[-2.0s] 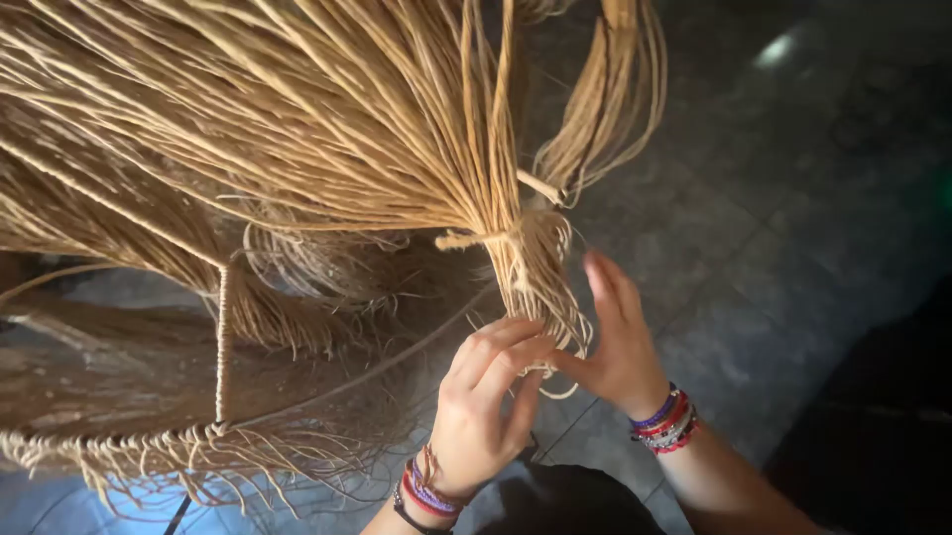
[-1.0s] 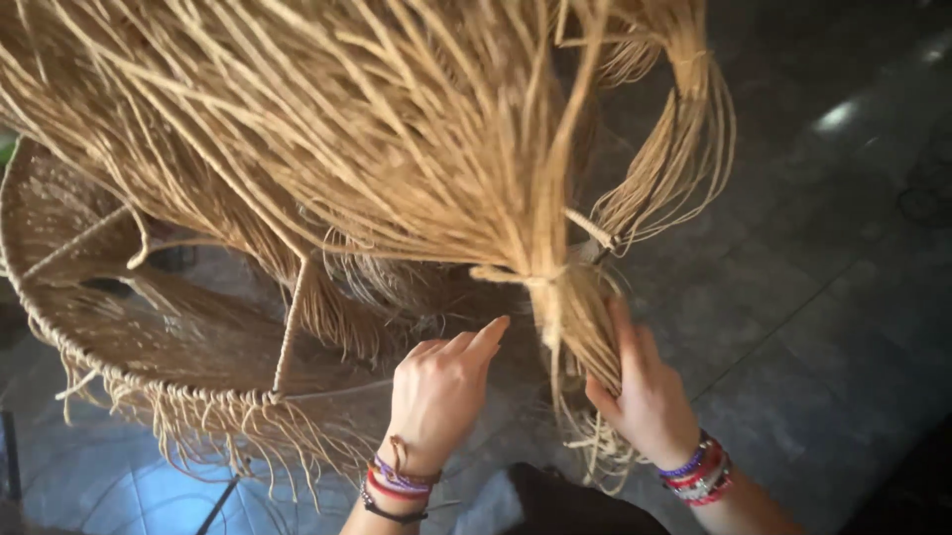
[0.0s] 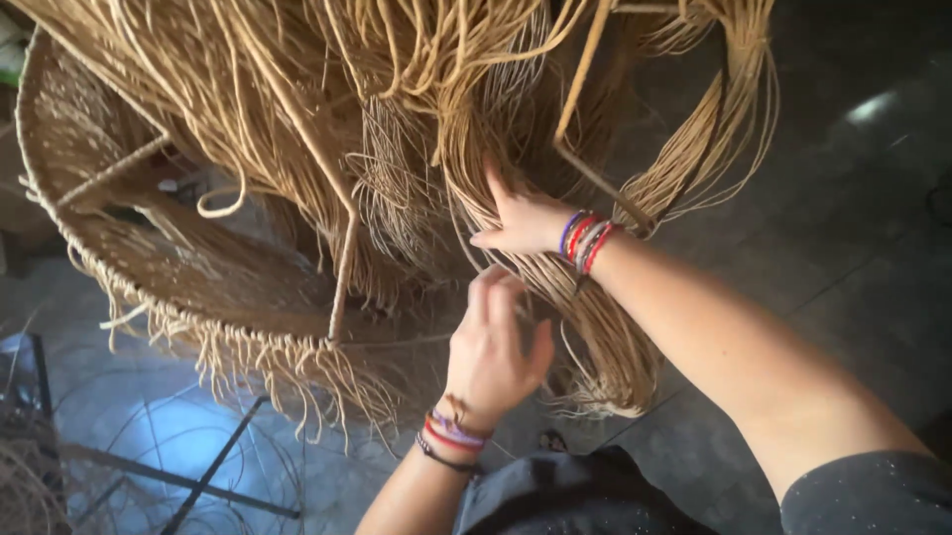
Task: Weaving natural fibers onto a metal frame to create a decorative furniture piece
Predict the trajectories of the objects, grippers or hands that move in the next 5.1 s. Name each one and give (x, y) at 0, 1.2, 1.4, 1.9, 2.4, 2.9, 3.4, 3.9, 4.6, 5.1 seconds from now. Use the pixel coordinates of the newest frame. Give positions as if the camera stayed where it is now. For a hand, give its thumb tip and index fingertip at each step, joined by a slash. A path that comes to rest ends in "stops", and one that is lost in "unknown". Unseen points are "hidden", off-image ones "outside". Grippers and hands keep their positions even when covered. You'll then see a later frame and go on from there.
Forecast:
tied bundle of tan fibers: (498, 230) (571, 223) (526, 218) (456, 237) (498, 252) (531, 267) (512, 266) (523, 236) (538, 267) (554, 261)
left hand: (542, 326)/(526, 283) (567, 342)/(563, 263) (566, 352)/(546, 295) (466, 361)/(451, 343) (529, 275)/(511, 225) (524, 295)/(503, 285) (513, 342)/(496, 317) (544, 319)/(454, 240) (517, 352)/(488, 339) (557, 363)/(477, 246)
right hand: (472, 241)/(484, 154) (639, 355)/(677, 286) (610, 306)/(604, 235) (522, 290)/(491, 261) (553, 234)/(537, 223) (652, 293)/(747, 255) (607, 237)/(550, 217) (513, 257)/(495, 241) (516, 323)/(542, 257) (497, 396)/(493, 375)

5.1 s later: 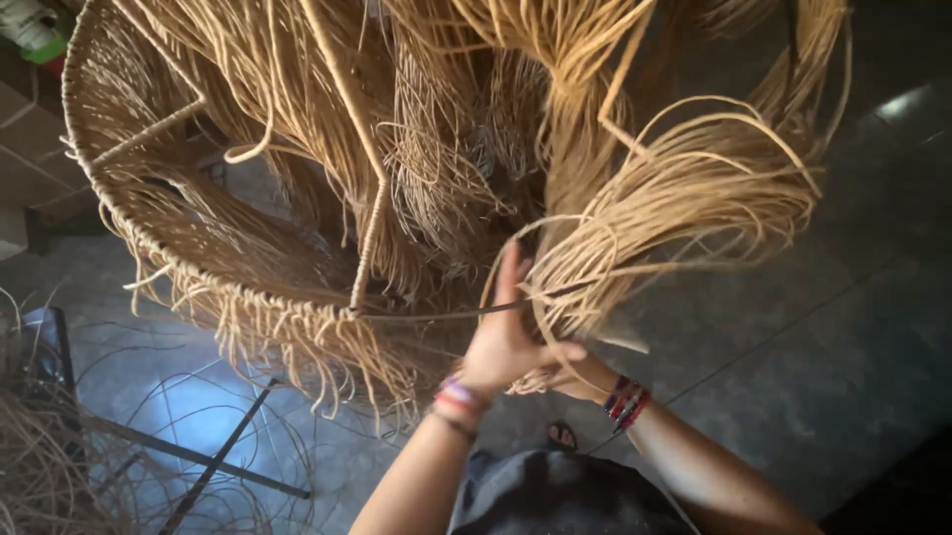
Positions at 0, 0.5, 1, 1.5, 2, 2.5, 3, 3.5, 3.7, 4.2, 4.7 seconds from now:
tied bundle of tan fibers: (588, 253) (577, 267) (622, 222) (492, 217) stops
round metal frame with woven fibers: (431, 134) (431, 134) (431, 134) (431, 134) (431, 134) (437, 136) (334, 113) (181, 87) (126, 84) (120, 70) (395, 72)
left hand: (589, 358)/(508, 233) (550, 363)/(520, 317) (522, 359)/(512, 321) (570, 362)/(594, 357) (544, 364)/(556, 352) (522, 326)/(505, 302) (362, 321)/(352, 324) (160, 248)/(159, 266) (142, 249)/(145, 268) (197, 276)/(187, 271) (455, 271)/(418, 285)
right hand: (521, 392)/(518, 371) (591, 380)/(590, 341) (746, 337)/(707, 322) (639, 330)/(589, 339) (595, 367)/(629, 382) (631, 264)/(632, 236) (526, 291)/(538, 279) (298, 310)/(319, 305) (243, 304)/(265, 305) (269, 291)/(292, 296) (512, 260)/(486, 248)

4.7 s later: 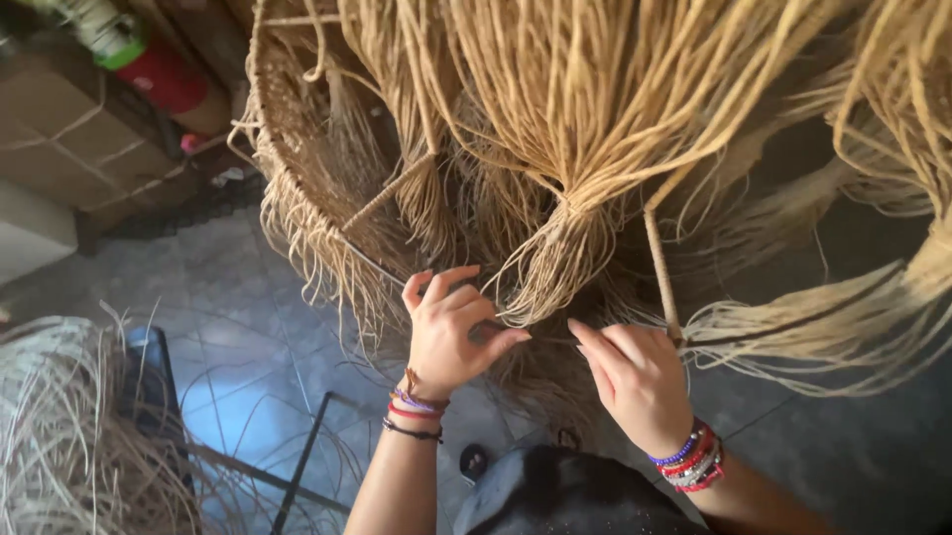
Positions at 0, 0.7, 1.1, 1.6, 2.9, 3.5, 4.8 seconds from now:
round metal frame with woven fibers: (573, 149) (563, 202) stops
left hand: (532, 334)/(491, 327) (492, 492)/(476, 470) outside outside outside outside outside
right hand: (588, 346)/(569, 325) (522, 505)/(491, 469) outside outside outside outside outside

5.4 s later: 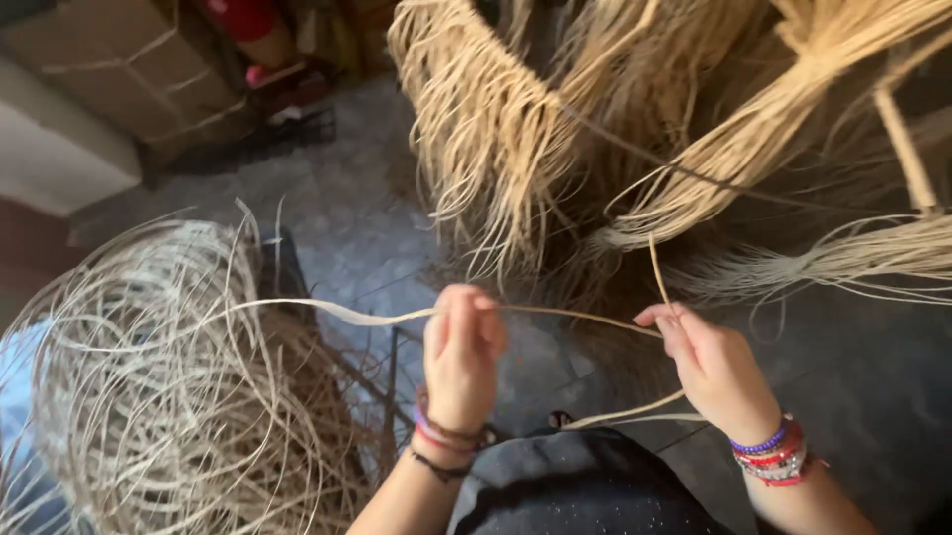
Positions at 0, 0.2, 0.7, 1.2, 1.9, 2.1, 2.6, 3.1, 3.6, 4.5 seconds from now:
single tan fiber strand: (550, 312) (539, 332) (550, 321) (531, 329) (575, 348) (588, 336) (648, 358) (752, 331) (704, 289) (654, 304)
left hand: (462, 293)/(483, 304) (597, 331)/(616, 342) (497, 298)/(531, 317) (531, 313)/(544, 340) (548, 317)/(572, 346) (522, 288)/(546, 315) (584, 270)/(611, 297) (759, 382)/(750, 392) (723, 262)/(762, 263) (648, 329)/(667, 297)
right hand: (665, 323)/(641, 324) (630, 340)/(607, 323) (653, 353)/(643, 347) (621, 370)/(608, 364) (655, 389)/(641, 381) (679, 388)/(658, 384) (735, 376)/(729, 358) (764, 317)/(724, 342) (709, 312)/(699, 346) (651, 331)/(646, 336)

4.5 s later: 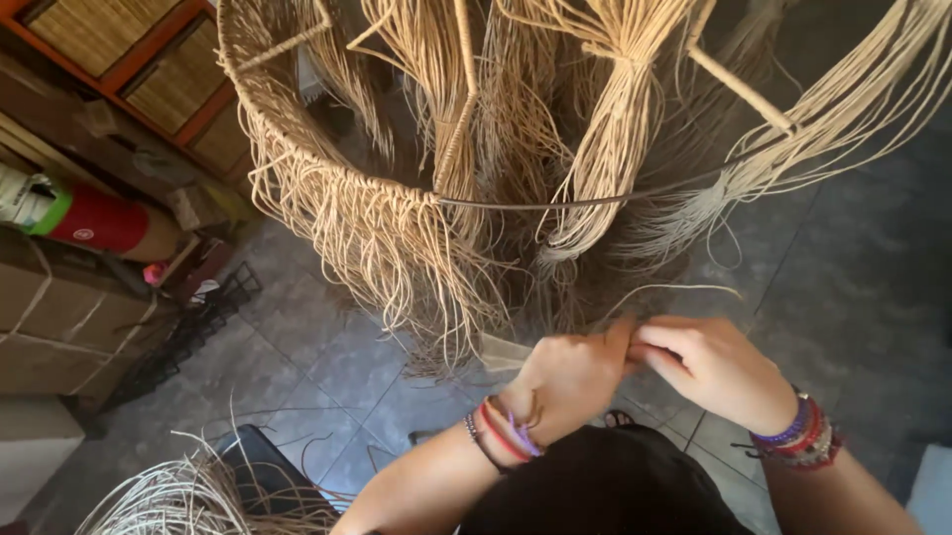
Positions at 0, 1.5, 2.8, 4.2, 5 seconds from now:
single tan fiber strand: (625, 327) (662, 295) (638, 279) (630, 256) (633, 212)
left hand: (634, 358)/(632, 318) (691, 338)/(666, 239) (605, 292)/(602, 290) (670, 298)/(657, 311) (654, 247)/(656, 229)
right hand: (636, 351)/(635, 357) (679, 302)/(650, 283) (692, 274)/(665, 273) (664, 256)/(634, 250) (659, 239)/(652, 242)

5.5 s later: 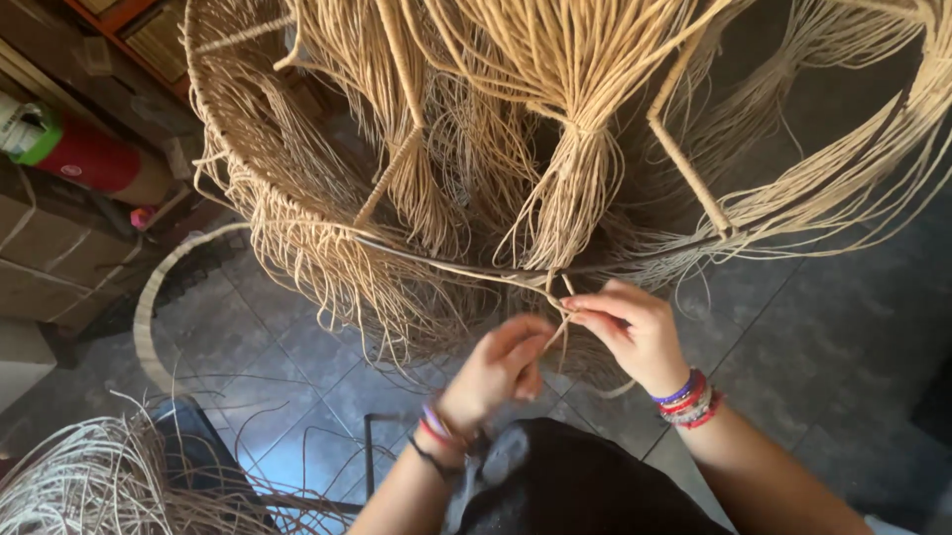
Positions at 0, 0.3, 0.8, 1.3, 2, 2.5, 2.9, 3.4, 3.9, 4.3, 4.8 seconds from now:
single tan fiber strand: (558, 294) (560, 295) (555, 293) (549, 298) (542, 297) (529, 296) (500, 286) (478, 278) (485, 285) (479, 291) (476, 300)
left hand: (538, 341)/(552, 336) (567, 390)/(560, 400) (567, 318)/(578, 341) (573, 355)/(563, 362) (548, 347)/(557, 363) (555, 340)/(538, 325) (490, 321)/(484, 276) (435, 214)/(432, 252) (430, 191)/(449, 202) (410, 294)/(445, 304) (424, 330)/(440, 372)
right hand: (566, 313)/(564, 302) (580, 305)/(568, 294) (579, 306)/(567, 294) (566, 311)/(559, 298) (567, 311)/(551, 298) (546, 312)/(529, 301) (514, 313)/(507, 301) (507, 315)/(501, 305) (508, 330)/(495, 323) (496, 340)/(488, 346) (499, 288)/(516, 292)

